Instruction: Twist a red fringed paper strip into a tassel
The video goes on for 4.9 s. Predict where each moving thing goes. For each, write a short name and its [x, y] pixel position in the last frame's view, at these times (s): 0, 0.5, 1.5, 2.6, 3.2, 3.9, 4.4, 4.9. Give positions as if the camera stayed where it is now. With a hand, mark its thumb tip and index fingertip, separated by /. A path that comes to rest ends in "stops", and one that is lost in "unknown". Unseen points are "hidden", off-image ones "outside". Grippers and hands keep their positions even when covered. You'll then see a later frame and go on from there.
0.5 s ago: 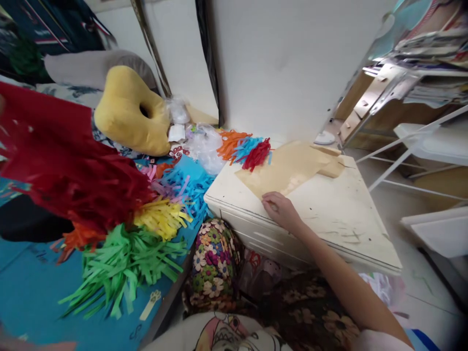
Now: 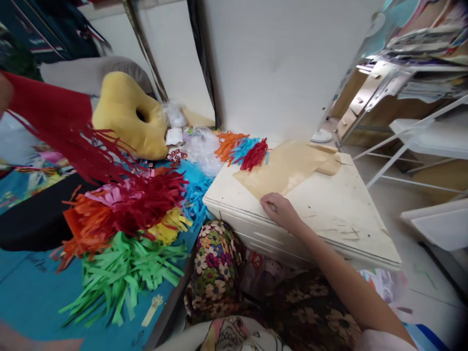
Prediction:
red fringed paper strip: hidden hidden [271, 231] [300, 257] [320, 277] [321, 276] [336, 285] [314, 266]
right hand: [263, 203]/[259, 206] [267, 196]/[261, 194] [287, 214]/[282, 216] [316, 236]/[315, 231] [345, 255]/[315, 245] [370, 330]/[344, 311] [379, 287]/[380, 282] [389, 290]/[388, 287]

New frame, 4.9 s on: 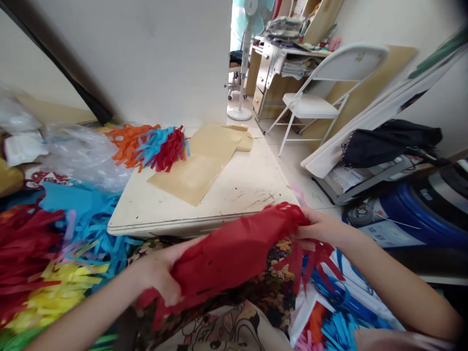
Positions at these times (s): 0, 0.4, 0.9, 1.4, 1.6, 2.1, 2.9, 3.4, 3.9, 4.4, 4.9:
red fringed paper strip: [234, 252] [215, 192] [227, 191] [236, 190] [238, 188] [231, 192] [235, 191] [232, 193] stops
left hand: [166, 299]/[216, 236] [175, 196]/[185, 180] [234, 223]/[236, 195] [232, 214]/[238, 207] [230, 211]/[235, 208] [220, 208]/[219, 200] [236, 205]/[231, 203] [229, 190]/[221, 198] [225, 193]/[216, 199] [223, 186]/[213, 197] [222, 185]/[213, 196]
right hand: [289, 236]/[288, 235] [258, 200]/[250, 195] [262, 201]/[250, 182] [308, 180]/[301, 170] [306, 169]/[304, 157] [242, 207]/[238, 208] [238, 202]/[238, 207] [238, 196]/[240, 195] [247, 192]/[255, 194] [245, 188]/[257, 194] [245, 187]/[255, 197]

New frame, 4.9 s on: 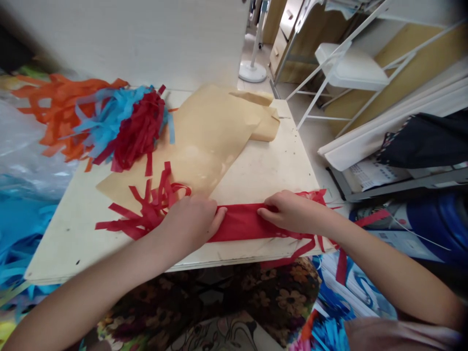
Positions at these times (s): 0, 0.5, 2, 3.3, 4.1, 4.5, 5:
red fringed paper strip: [240, 221] [239, 221] [236, 224] [243, 233] [239, 247] [245, 243] [246, 240]
left hand: [223, 207]/[208, 217] [224, 206]/[207, 216] [230, 235]/[225, 221] [238, 260]/[236, 233] [228, 268]/[227, 262] [223, 244]/[213, 251] [222, 233]/[208, 242]
right hand: [260, 210]/[272, 223] [258, 209]/[269, 220] [240, 225]/[249, 212] [237, 266]/[259, 217] [247, 264]/[241, 258] [267, 248]/[270, 253] [268, 234]/[281, 237]

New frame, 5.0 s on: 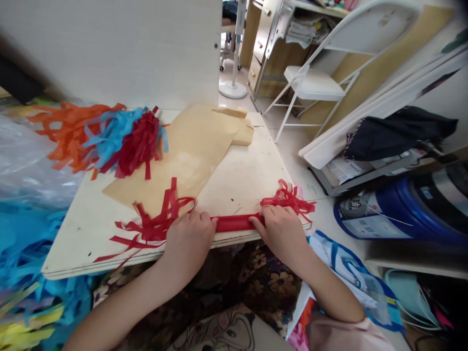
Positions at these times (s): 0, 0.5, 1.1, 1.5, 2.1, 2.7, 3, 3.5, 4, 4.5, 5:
red fringed paper strip: [233, 222] [233, 223] [226, 223] [223, 224] [234, 225] [228, 229] [230, 229] [228, 228] [228, 227] [230, 228] [233, 226]
left hand: [213, 217]/[202, 227] [212, 217]/[205, 222] [221, 247]/[225, 225] [219, 252]/[222, 225] [222, 249]/[225, 225] [222, 246]/[227, 238] [217, 236]/[216, 237] [216, 230]/[212, 235] [217, 227]/[210, 233] [216, 226]/[207, 233] [215, 224]/[206, 231]
right hand: [252, 216]/[262, 218] [253, 215]/[262, 215] [236, 237]/[226, 213] [241, 234]/[231, 214] [264, 233]/[256, 210] [235, 244]/[231, 237] [237, 236]/[236, 237] [234, 231]/[239, 230] [241, 228]/[243, 232] [240, 225]/[248, 229] [249, 220]/[260, 224]

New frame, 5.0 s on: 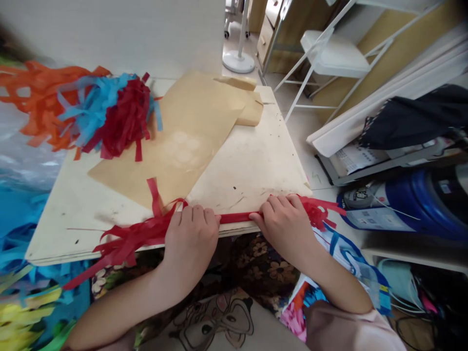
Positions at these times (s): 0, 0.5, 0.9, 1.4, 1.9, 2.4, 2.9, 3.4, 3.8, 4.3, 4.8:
red fringed paper strip: [235, 217] [238, 217] [228, 222] [226, 220] [236, 218] [243, 222] [233, 225] [228, 228] [232, 224] [230, 223] [234, 223]
left hand: [215, 215]/[205, 221] [218, 215]/[217, 216] [208, 232]/[215, 224] [211, 243]/[219, 227] [214, 237]/[220, 225] [226, 232]/[234, 225] [221, 231]/[223, 230] [220, 228]/[221, 226] [217, 229]/[219, 227] [215, 225]/[211, 227] [216, 222]/[204, 226]
right hand: [253, 211]/[265, 216] [254, 213]/[255, 215] [246, 237]/[245, 213] [238, 237]/[225, 212] [266, 228]/[260, 211] [291, 224]/[304, 205] [241, 231]/[239, 231] [236, 229]/[237, 231] [254, 228]/[249, 228] [247, 225]/[245, 226] [258, 224]/[261, 223]

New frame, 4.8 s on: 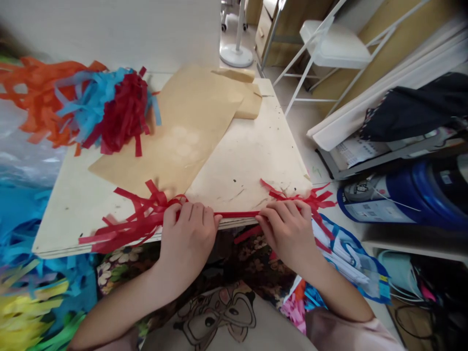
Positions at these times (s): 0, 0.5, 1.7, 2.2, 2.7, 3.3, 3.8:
left hand: [217, 214]/[206, 218] [218, 211]/[205, 217] [224, 222]/[224, 218] [217, 231]/[227, 214] [217, 233]/[224, 216] [220, 227]/[237, 213] [218, 229]/[228, 218]
right hand: [259, 215]/[262, 214] [260, 211]/[266, 212] [254, 221]/[252, 221] [247, 226]/[238, 206] [253, 221]/[243, 204] [282, 222]/[287, 200] [255, 225]/[248, 210]

